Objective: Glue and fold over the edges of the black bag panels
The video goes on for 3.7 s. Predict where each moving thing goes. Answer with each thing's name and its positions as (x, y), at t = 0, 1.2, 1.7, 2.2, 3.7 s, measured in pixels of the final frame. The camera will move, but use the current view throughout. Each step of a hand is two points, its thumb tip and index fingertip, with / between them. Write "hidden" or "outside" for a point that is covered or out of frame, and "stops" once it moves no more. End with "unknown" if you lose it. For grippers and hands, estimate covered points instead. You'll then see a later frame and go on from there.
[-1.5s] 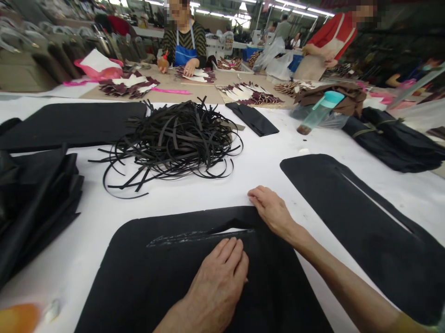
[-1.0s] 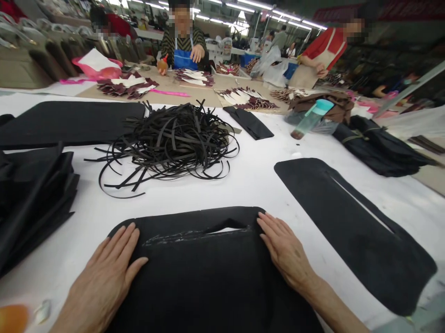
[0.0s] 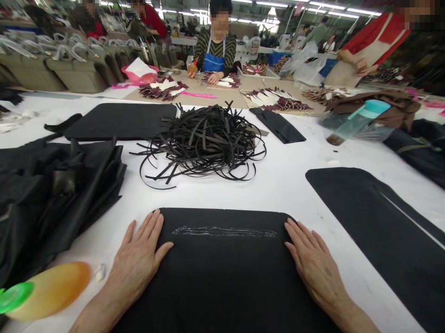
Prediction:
thin black strip: hidden (174, 193) (203, 212) (217, 210) (228, 231)
left hand: (171, 243)/(162, 217) (160, 200)/(169, 201) (191, 212)/(196, 216) (167, 209)/(171, 214) (173, 227)/(173, 232)
right hand: (289, 243)/(285, 225) (205, 206)/(197, 202) (214, 208)/(208, 204) (264, 209)/(273, 222) (277, 226)/(282, 236)

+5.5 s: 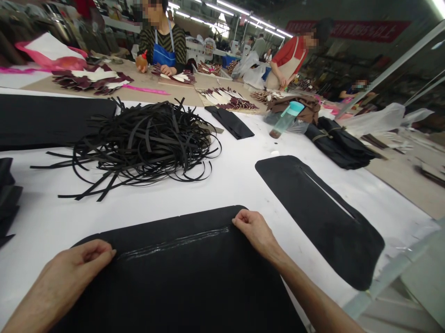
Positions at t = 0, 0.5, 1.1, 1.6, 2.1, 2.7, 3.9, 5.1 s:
thin black strip: (177, 238) (176, 238) (178, 239) (185, 238) (184, 239) (184, 241) (171, 245) (175, 247)
right hand: (234, 220)/(238, 228) (235, 221)/(237, 229) (235, 219)/(239, 224) (223, 237)/(207, 233) (214, 240)/(203, 234) (225, 241)/(205, 233) (237, 235)/(220, 227) (251, 241)/(235, 234)

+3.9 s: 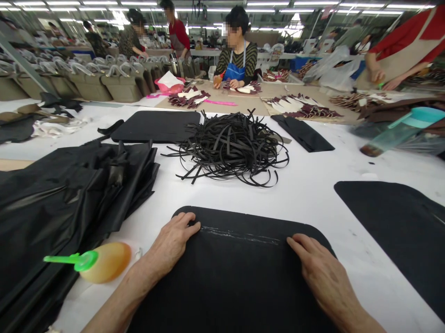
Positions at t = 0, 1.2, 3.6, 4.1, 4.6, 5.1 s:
glue bottle with green nozzle: (106, 263) hidden hidden (237, 303) (377, 296) (301, 271)
left hand: (185, 230)/(203, 228) (175, 256)/(195, 242) unknown
right hand: (309, 256)/(286, 239) (330, 269)/(307, 253) unknown

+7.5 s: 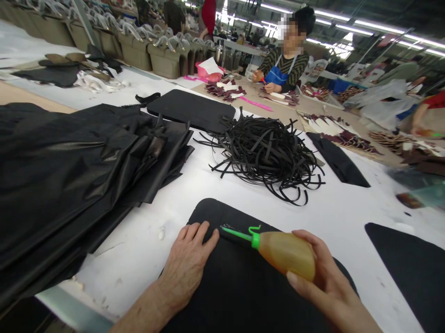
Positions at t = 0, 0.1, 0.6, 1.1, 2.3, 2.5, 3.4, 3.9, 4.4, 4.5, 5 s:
glue bottle with green nozzle: (286, 254) (299, 257) (284, 256) (284, 252) (274, 248) (277, 250) (272, 252) (269, 253) (285, 262) (288, 264) (308, 275)
right hand: (293, 262)/(295, 235) (316, 259)/(304, 237) (286, 261)/(293, 234) (284, 256)/(295, 231) (274, 254)/(281, 230) (277, 254)/(285, 231) (272, 256)/(280, 233) (267, 259)/(275, 234) (284, 266)/(292, 243) (287, 268)/(296, 245) (307, 280)/(316, 257)

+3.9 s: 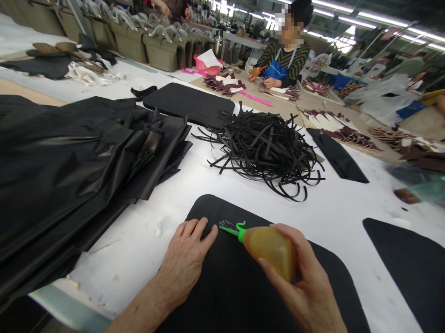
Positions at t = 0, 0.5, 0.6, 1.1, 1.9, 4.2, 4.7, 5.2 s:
glue bottle with green nozzle: (268, 250) (284, 258) (288, 261) (308, 271) (345, 296) outside outside outside
right hand: (267, 256)/(275, 230) (284, 262)/(292, 239) (287, 264)/(296, 242) (307, 276)/(316, 253) (343, 299)/(356, 278) outside outside outside

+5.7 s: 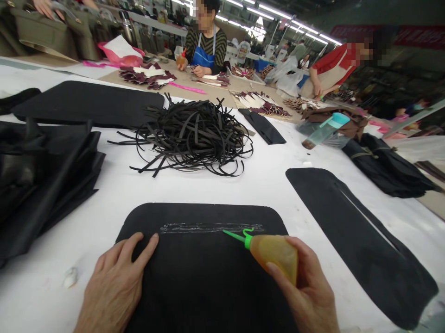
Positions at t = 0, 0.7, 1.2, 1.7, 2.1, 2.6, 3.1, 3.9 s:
glue bottle with green nozzle: (273, 256) (241, 252) (220, 250) (200, 249) (213, 246) (198, 240) (224, 243) (258, 250)
right hand: (273, 264)/(285, 241) (241, 258)/(252, 233) (218, 256)/(228, 229) (199, 256)/(207, 229) (212, 252)/(221, 227) (197, 244)/(204, 220) (221, 249)/(229, 224) (256, 256)/(266, 233)

